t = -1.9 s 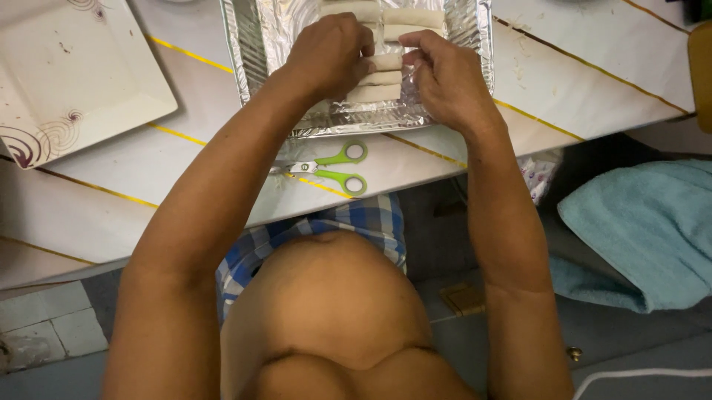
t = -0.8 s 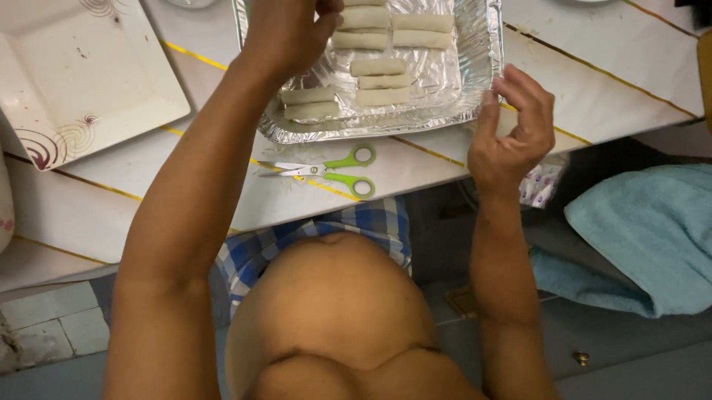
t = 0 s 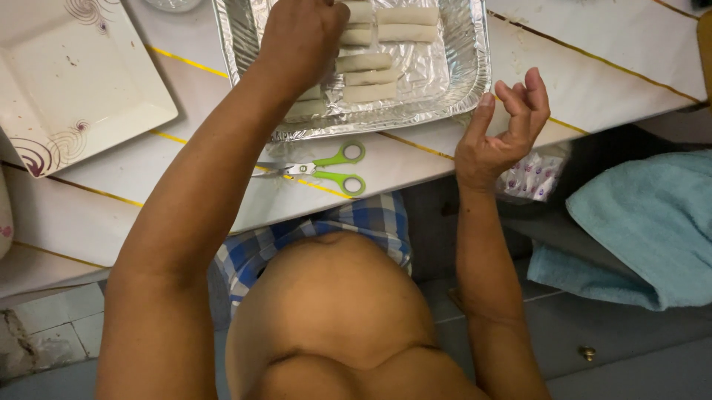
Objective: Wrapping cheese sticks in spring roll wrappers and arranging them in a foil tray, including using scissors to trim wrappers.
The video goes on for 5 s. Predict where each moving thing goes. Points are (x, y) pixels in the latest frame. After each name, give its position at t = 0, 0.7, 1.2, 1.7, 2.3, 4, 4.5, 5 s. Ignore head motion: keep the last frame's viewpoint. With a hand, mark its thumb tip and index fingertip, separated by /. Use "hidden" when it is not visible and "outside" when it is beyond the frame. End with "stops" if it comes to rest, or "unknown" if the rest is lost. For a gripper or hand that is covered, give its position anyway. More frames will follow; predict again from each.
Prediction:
wrapped cheese stick: (354, 37) (354, 39) (375, 74) (375, 79) (372, 83) stops
wrapped cheese stick: (357, 13) (357, 13) hidden hidden hidden hidden hidden (366, 31)
left hand: (312, 47)/(320, 38) (327, 36)/(325, 34) (360, 81)/(357, 69) (356, 84)/(360, 75) (363, 95)/(362, 80) unknown

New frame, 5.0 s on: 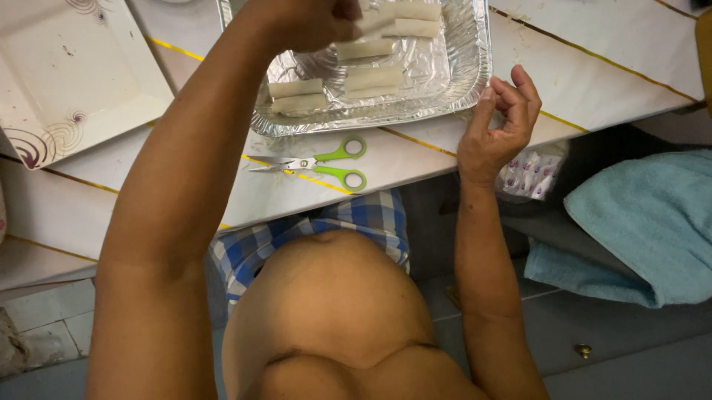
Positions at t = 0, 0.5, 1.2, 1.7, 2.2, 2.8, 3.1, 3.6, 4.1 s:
wrapped cheese stick: (370, 22) (371, 57) stops
left hand: (353, 33)/(355, 27) (355, 60)/(357, 53) (349, 59)/(351, 60) (327, 50)/(351, 49) (318, 51)/(330, 57) (346, 52)/(340, 48) (359, 92)/(362, 72) (342, 70)/(346, 58) (351, 96)/(359, 75)

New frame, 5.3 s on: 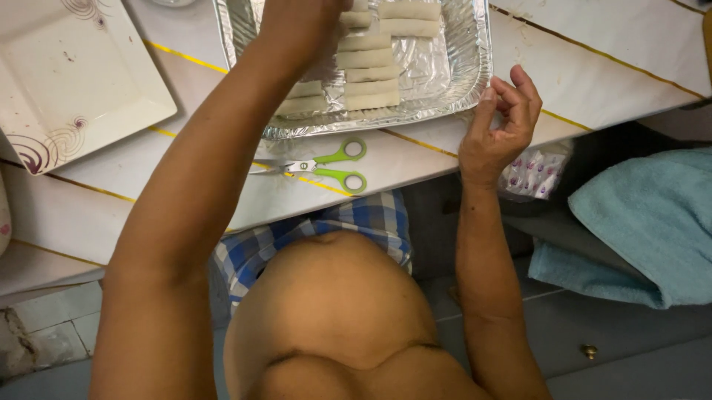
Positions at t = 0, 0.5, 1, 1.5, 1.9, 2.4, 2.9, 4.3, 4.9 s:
wrapped cheese stick: (352, 20) (357, 18) (354, 21) (373, 41) (377, 57) (375, 58) stops
left hand: (324, 28)/(325, 23) (314, 47)/(319, 28) (322, 24)/(315, 30) (357, 52)/(357, 43) (357, 64)/(361, 58) (359, 72)/(358, 59) (366, 56)/(361, 48) (351, 31)/(343, 37) (366, 50)/(356, 45)

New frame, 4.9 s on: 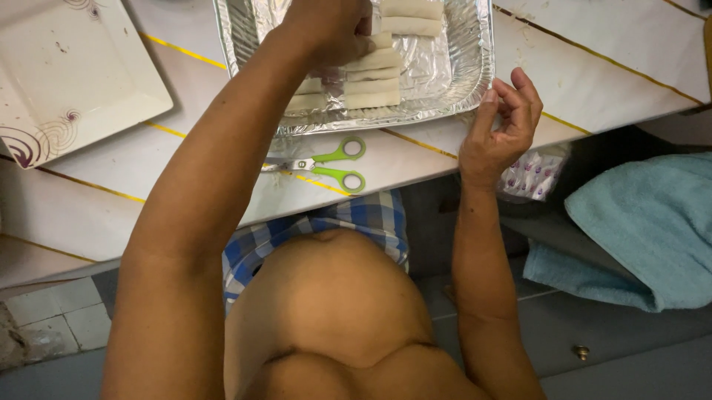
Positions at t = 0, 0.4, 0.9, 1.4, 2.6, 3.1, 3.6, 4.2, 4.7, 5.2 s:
wrapped cheese stick: (375, 41) (371, 37) (374, 40) (355, 54) (235, 81) (188, 179) (132, 234) (101, 249) (112, 254) (118, 250)
left hand: (368, 48)/(359, 42) (372, 36)/(365, 38) (369, 49)/(362, 38) (361, 64)/(355, 53) (309, 54)/(302, 39) (278, 136)/(279, 119) (244, 175)/(247, 169) (241, 188)/(240, 184) (252, 201)/(254, 180) (250, 201)/(256, 186)
right hand: (494, 92)/(495, 82) (494, 93)/(494, 81) (494, 93)/(495, 80) (495, 94)/(495, 81) (491, 93)/(494, 82) (375, 181)/(384, 171) (253, 201)/(263, 185) (239, 197)/(237, 191) (239, 204)/(236, 196) (238, 207)/(241, 198)

